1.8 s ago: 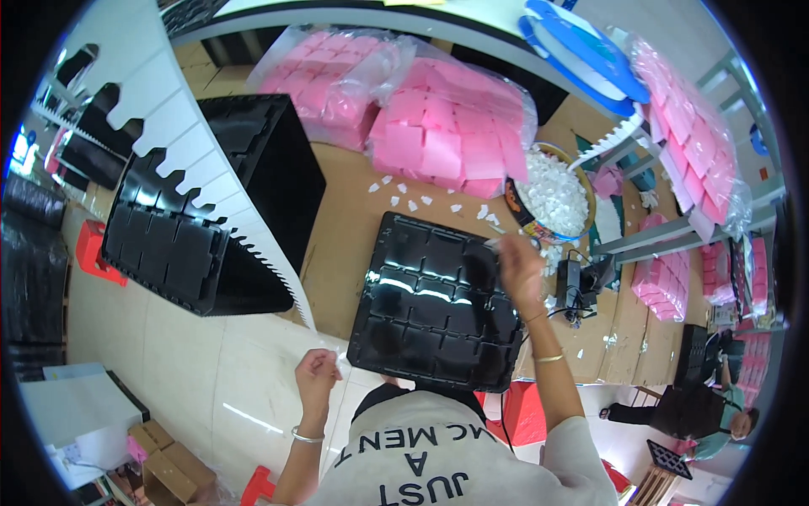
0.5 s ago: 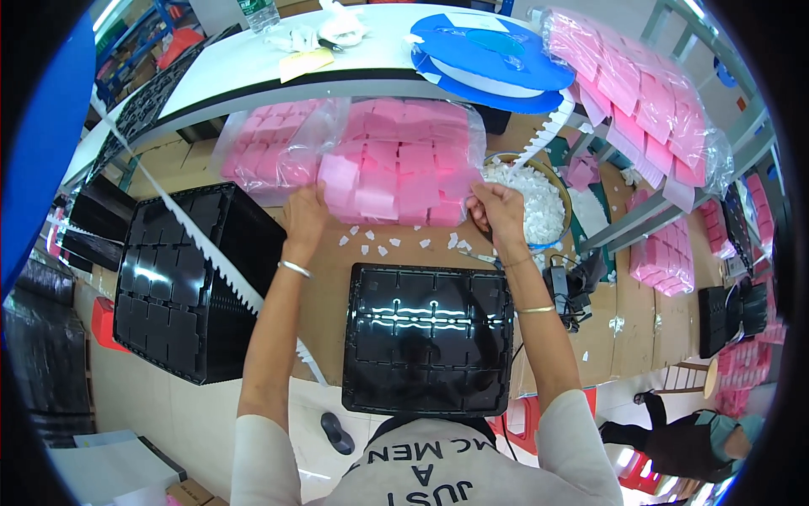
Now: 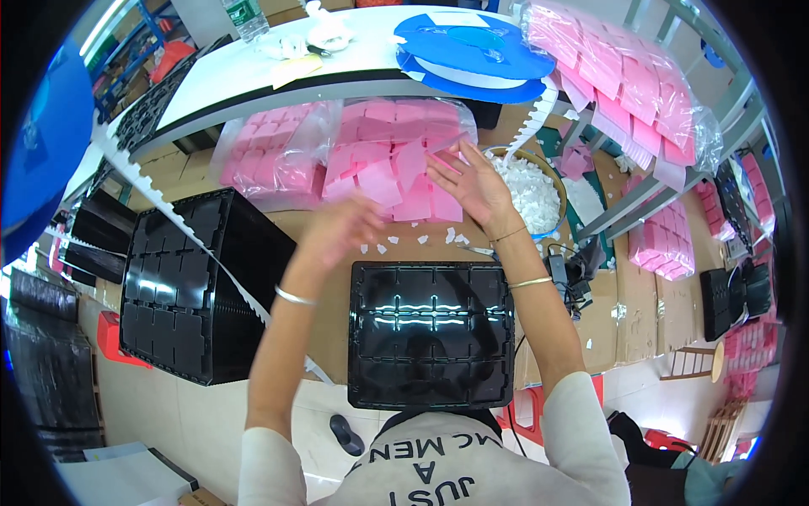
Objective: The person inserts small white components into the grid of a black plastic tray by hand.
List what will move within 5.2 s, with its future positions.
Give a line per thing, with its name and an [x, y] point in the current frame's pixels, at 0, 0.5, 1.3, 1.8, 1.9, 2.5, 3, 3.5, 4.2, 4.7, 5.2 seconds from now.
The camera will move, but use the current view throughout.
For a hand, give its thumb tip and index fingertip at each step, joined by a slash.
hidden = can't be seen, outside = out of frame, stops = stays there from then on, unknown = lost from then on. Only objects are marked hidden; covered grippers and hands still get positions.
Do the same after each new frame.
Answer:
black plastic grid tray: [431, 334] [431, 334] [431, 334] [431, 334] [431, 334] [431, 334] [425, 337] [425, 332] [433, 328] [427, 329] [146, 391]
pink slotted liner sheet: [392, 175] [395, 195] [425, 330] [430, 334] [430, 333] [429, 334] [426, 334] [426, 333] [433, 331] [426, 334] hidden
left hand: [364, 198]/[377, 210] [311, 196]/[332, 188] [365, 374]/[363, 375] [370, 373]/[370, 375] [368, 374]/[368, 375] [390, 311]/[379, 284] [360, 272]/[342, 260] [365, 343]/[325, 315] [366, 384]/[348, 339] [387, 401]/[384, 376] [194, 466]/[182, 452]
right hand: [464, 142]/[455, 148] [478, 224]/[466, 232] [489, 390]/[483, 395] [495, 388]/[493, 390] [495, 389]/[494, 389] [471, 310]/[482, 285] [493, 283]/[511, 266] [480, 353]/[521, 313] [496, 386]/[519, 341] [507, 391]/[527, 345] [394, 356]/[385, 332]

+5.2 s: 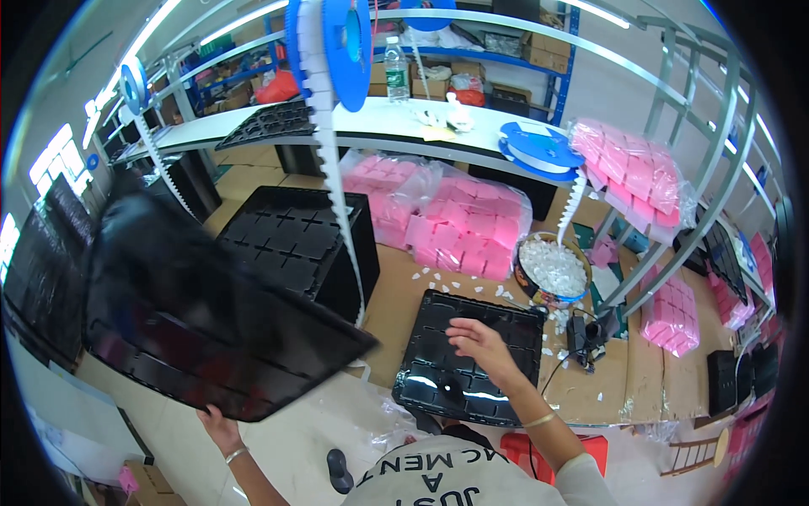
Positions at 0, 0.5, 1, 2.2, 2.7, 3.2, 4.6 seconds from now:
black plastic grid tray: [202, 316] [247, 256] [270, 249] [290, 241] stops
long white toothed strip of tabs: [338, 202] [335, 225] [352, 242] [334, 265] [299, 265] [225, 373] [346, 263]
left hand: [209, 403]/[200, 387] [244, 301]/[251, 315] [264, 287]/[229, 301] [405, 378]/[404, 380] [392, 388]/[391, 392] [373, 433]/[368, 434] [401, 394]/[404, 386]
right hand: [458, 339]/[453, 324] [366, 330]/[359, 327] [392, 336]/[389, 337] [419, 378]/[418, 376] [431, 353]/[431, 351] [443, 306]/[442, 301] [426, 387]/[432, 390]

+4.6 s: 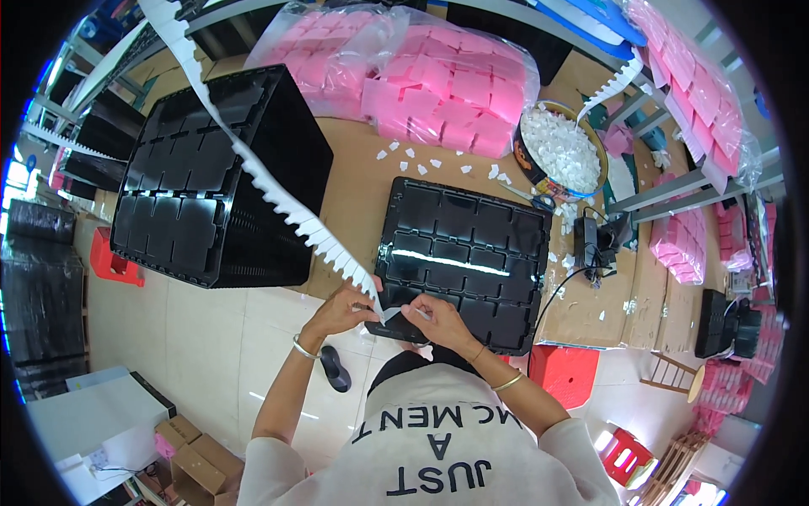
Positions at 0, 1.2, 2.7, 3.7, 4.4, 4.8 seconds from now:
long white toothed strip of tabs: [265, 183] [219, 239] [300, 198] [202, 286] [201, 290] [250, 203]
small white tab: hidden hidden hidden [511, 339] [512, 335] [489, 352]
left hand: [377, 322]/[378, 312] [402, 320]/[393, 320] [406, 329]/[406, 330] [353, 353]/[356, 360] [361, 338]/[365, 344] [348, 322]/[359, 325]
right hand: [405, 312]/[413, 311] [418, 340]/[408, 327] [423, 335]/[425, 326] [523, 331]/[519, 330] [521, 333]/[518, 327] [500, 348]/[501, 349]

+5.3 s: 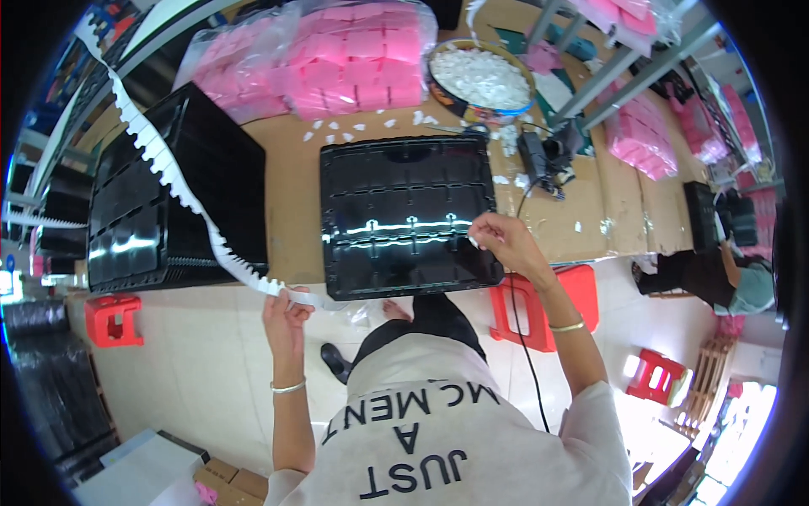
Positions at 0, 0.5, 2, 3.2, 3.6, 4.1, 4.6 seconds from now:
long white toothed strip of tabs: [183, 192] [208, 188] [190, 226] [150, 251] [148, 334] [174, 272] [215, 184]
small white tab: [474, 240] [478, 267] [453, 298] hidden hidden hidden hidden
left hand: [281, 288]/[289, 284] [334, 297]/[337, 295] [349, 298]/[352, 299] [298, 299]/[297, 305] [304, 303]/[304, 312] [316, 269]/[314, 272] [341, 278]/[338, 273]
right hand: [479, 236]/[476, 233] [481, 258]/[479, 257] [460, 296]/[462, 293] [474, 167]/[474, 164] [472, 151]/[472, 149] [468, 174]/[467, 169] [368, 267]/[360, 256]

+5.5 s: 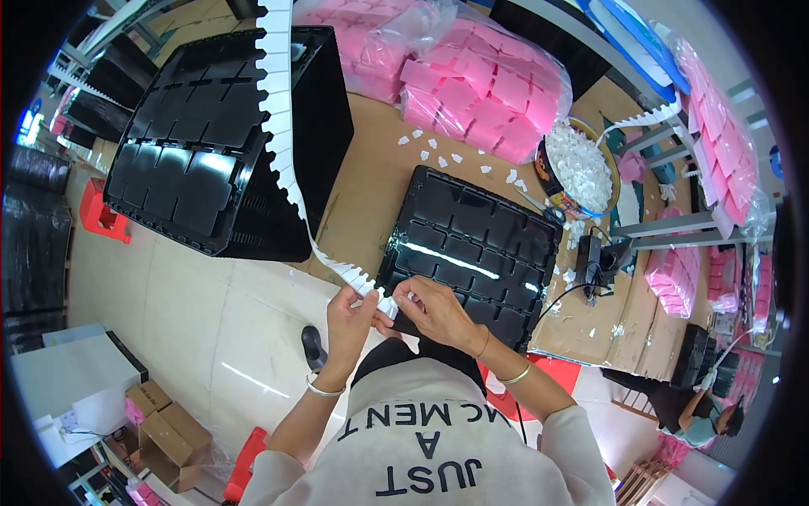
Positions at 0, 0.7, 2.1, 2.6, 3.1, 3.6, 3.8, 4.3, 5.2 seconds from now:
pink slotted liner sheet: hidden hidden [485, 87] [443, 103] [493, 148] [485, 245] [463, 246] [479, 269] [473, 265]
long white toothed strip of tabs: [288, 171] [148, 239] [256, 117] stops
left hand: [376, 292]/[377, 292] [328, 294]/[324, 295] [385, 123]/[373, 112] [385, 105]/[384, 99] [401, 164]/[397, 138] [360, 243]/[366, 232] [351, 255]/[357, 247] [388, 296]/[391, 284] [432, 227]/[431, 199]
right hand: [401, 300]/[402, 296] [440, 202]/[442, 200] [572, 199]/[573, 193] [529, 153]/[526, 145] [538, 191]/[551, 183] [516, 294]/[532, 279] [506, 311]/[517, 298] [510, 331]/[513, 326] [508, 258]/[530, 238]

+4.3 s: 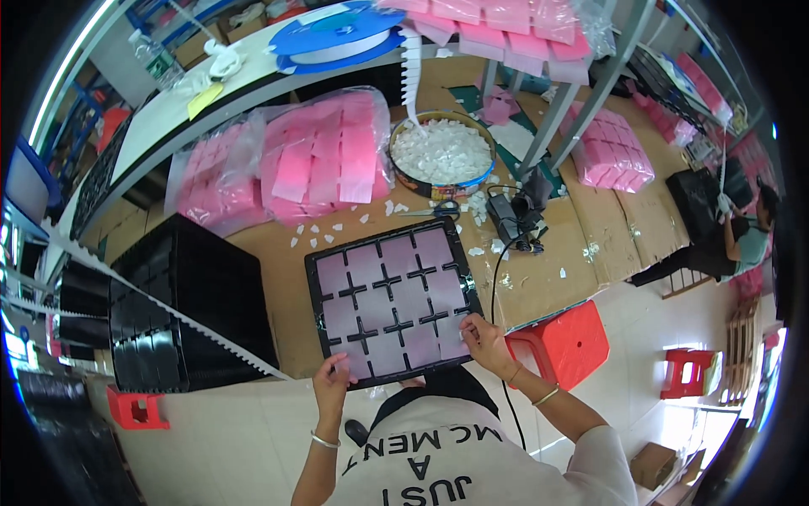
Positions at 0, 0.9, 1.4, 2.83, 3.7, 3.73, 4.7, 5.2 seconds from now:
black plastic grid tray: [394, 301] [394, 301] [397, 303] [396, 303] [398, 305] [397, 305] [363, 293] [132, 400]
pink slotted liner sheet: [394, 304] [395, 302] [396, 300] [395, 305] [396, 307] [394, 307] [357, 290] hidden
left hand: [347, 365]/[345, 355] [350, 293]/[336, 273] [331, 267]/[305, 262] [359, 356]/[317, 334] [351, 370]/[321, 331] [350, 370]/[320, 332] [338, 380]/[329, 360] [177, 466]/[177, 451]
right hand: [467, 332]/[467, 326] [425, 275]/[432, 246] [441, 243]/[461, 223] [478, 330]/[487, 299] [488, 329]/[489, 298] [491, 328]/[491, 299] [459, 340]/[447, 302] [370, 338]/[362, 334]

